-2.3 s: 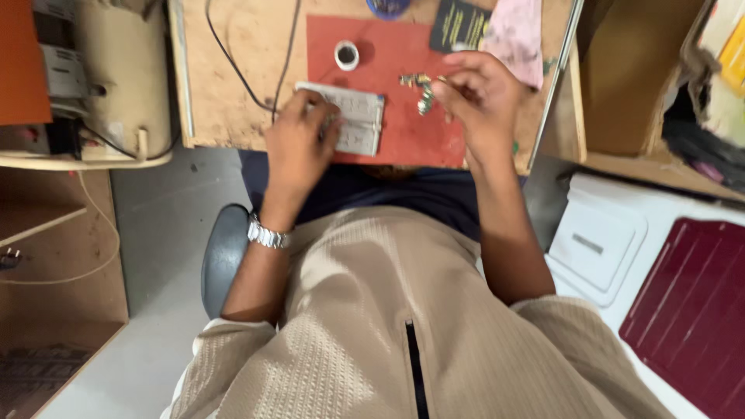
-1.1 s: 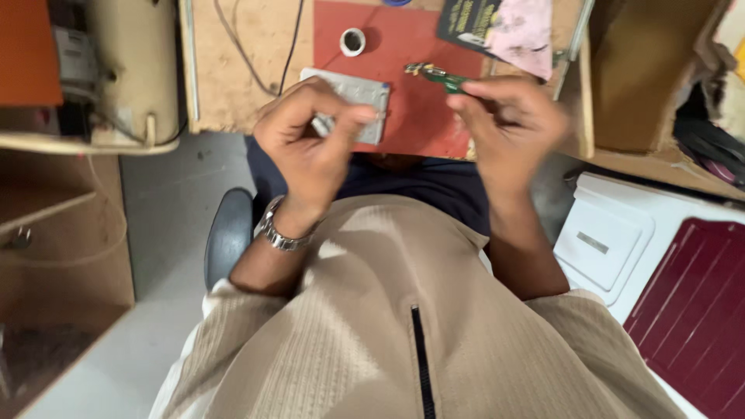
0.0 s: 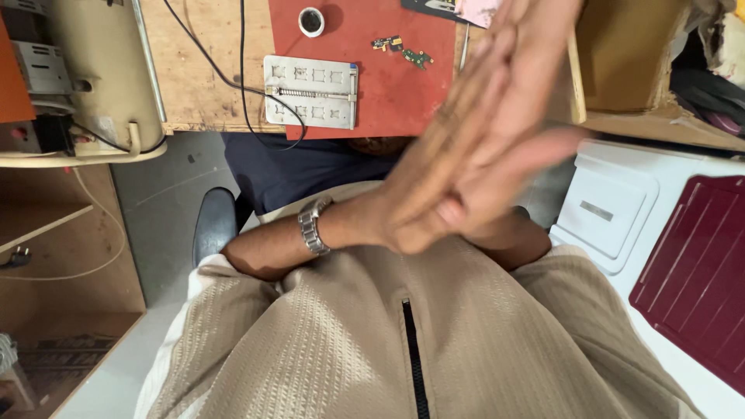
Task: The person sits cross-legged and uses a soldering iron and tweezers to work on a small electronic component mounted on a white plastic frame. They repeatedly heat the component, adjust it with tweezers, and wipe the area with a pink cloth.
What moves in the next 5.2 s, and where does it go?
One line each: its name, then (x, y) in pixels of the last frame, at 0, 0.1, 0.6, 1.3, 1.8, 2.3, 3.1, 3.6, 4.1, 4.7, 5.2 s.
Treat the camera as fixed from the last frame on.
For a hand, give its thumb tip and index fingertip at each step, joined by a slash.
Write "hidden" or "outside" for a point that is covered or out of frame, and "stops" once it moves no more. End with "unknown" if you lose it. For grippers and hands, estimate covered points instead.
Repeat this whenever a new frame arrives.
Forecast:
silver metal PCB holder: (311, 92) (311, 92) (311, 92) (311, 92) (297, 82) (259, 88) (259, 88) (259, 88) (284, 63) (314, 61) (336, 61)
flat steel tweezers: hidden hidden hidden hidden hidden hidden hidden hidden hidden (484, 25) (451, 105)
left hand: (455, 174)/(454, 64) (385, 167)/(401, 47) (294, 102)/(286, 52) (371, 101)/(357, 73) (342, 80)/(336, 64) (341, 133)/(359, 110) (398, 247)/(409, 239) (397, 172)/(399, 163) (328, 87)/(338, 62) (329, 81)/(343, 68) (353, 80)/(368, 61)
right hand: (454, 174)/(484, 49) (372, 230)/(392, 102) (254, 225)/(246, 158) (432, 53)/(437, 36) (411, 73)/(410, 55) (434, 54)/(438, 40) (437, 34)/(448, 16) unknown

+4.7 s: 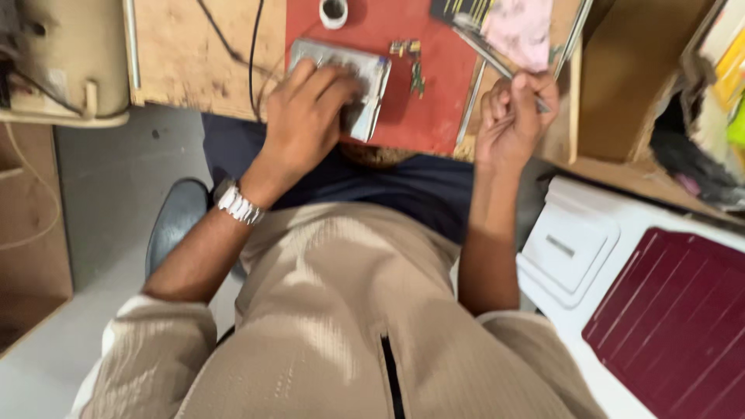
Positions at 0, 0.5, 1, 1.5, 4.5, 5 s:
silver metal PCB holder: (342, 84) (361, 84) (371, 91) (375, 99) hidden (398, 113)
flat steel tweezers: (501, 65) (456, 136) (420, 137) (416, 140) (423, 144) (422, 142)
left hand: (340, 96)/(358, 86) (362, 96)/(382, 81) (377, 103)/(390, 89) (378, 105)/(394, 99) unknown
right hand: (528, 77)/(529, 87) (454, 135)/(457, 137) (414, 136)/(420, 148) (411, 136)/(414, 146) (417, 141)/(422, 153) (415, 140)/(420, 152)

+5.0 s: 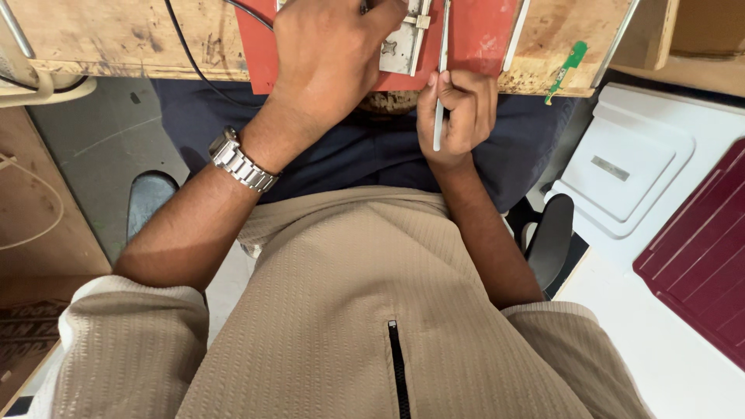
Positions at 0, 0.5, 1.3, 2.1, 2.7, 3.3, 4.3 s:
silver metal PCB holder: (389, 33) (369, 19) stops
left hand: (372, 16)/(401, 5) (378, 15)/outside stops
right hand: (432, 71)/(440, 88) (435, 68)/(441, 85) (441, 67)/(448, 84) (444, 75)/(451, 94) (442, 70)/(450, 82) (428, 56)/(434, 72) (429, 61)/(435, 80)

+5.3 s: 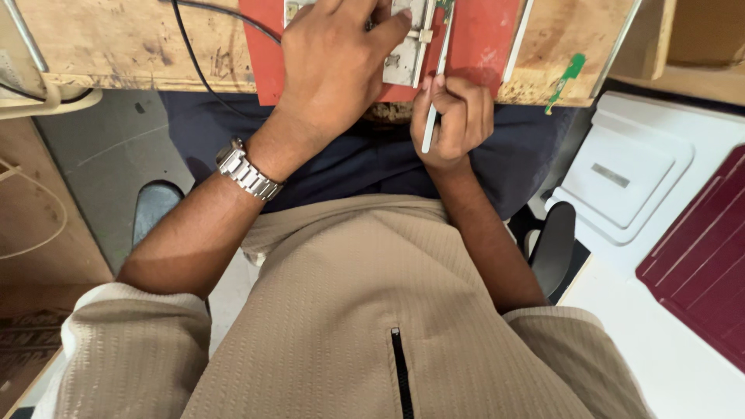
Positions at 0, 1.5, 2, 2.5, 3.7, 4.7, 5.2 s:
silver metal PCB holder: (372, 31) (360, 28) (356, 16) (333, 10) (345, 8) stops
left hand: (385, 28)/(409, 13) (381, 63)/(409, 35) (380, 63)/(409, 27) (357, 33)/(381, 27) (373, 33)/(405, 6) (369, 36)/(394, 22) (369, 38)/(391, 25)
right hand: (428, 71)/(435, 91) outside outside outside outside outside outside

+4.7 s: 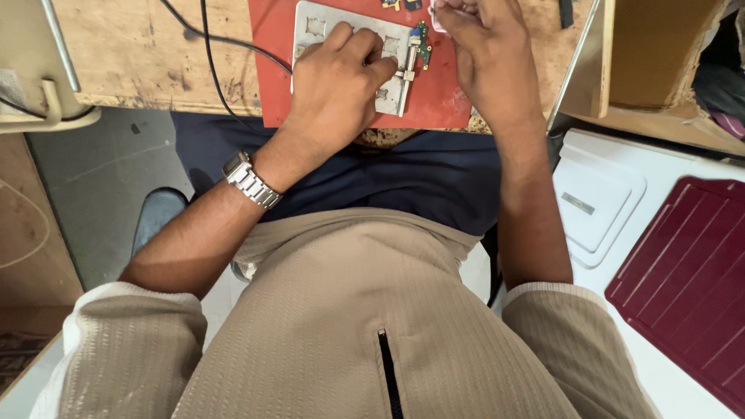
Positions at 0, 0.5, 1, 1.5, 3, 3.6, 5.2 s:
silver metal PCB holder: (354, 56) (353, 56) (351, 60) (355, 58) (378, 60) stops
slim pointed steel tweezers: (482, 91) (482, 91) (482, 91) (482, 91) (482, 91) (560, 29) (511, 64)
pink cloth: (443, 15) (453, 30) (464, 55) (522, 5) outside stops
right hand: (460, 30)/(443, 10) (463, 53)/(434, 45) (487, 63)/(459, 50) (550, 3)/outside (495, 65)/(526, 30) (506, 69)/(514, 46) (605, 10)/outside

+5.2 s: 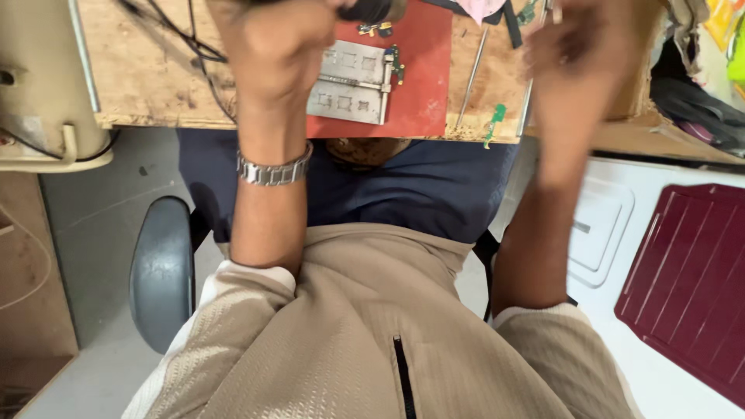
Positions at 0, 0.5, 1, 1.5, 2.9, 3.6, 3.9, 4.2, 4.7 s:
slim pointed steel tweezers: (471, 79) (475, 86) (479, 102) (471, 104) (421, 143) (404, 137) (404, 135) stops
black heat gun: (349, 9) (233, 27) (247, 33) (250, 38) (292, 42) (263, 44) (272, 43) (275, 46) (281, 47)
left hand: (335, 33)/(314, 21) (321, 69)/(299, 14) (336, 72)/(314, 28) (338, 65)/(327, 53) (347, 71)/(350, 52) (327, 77)/(328, 71) (352, 76)/(340, 58) stops
right hand: (540, 29)/(559, 8) (477, 75)/(480, 56) (472, 98)/(452, 88) (452, 108)/(448, 96) (409, 124)/(418, 130) (393, 114)/(400, 122) (396, 111)/(401, 125) (395, 107)/(400, 122) (394, 107)/(400, 116)

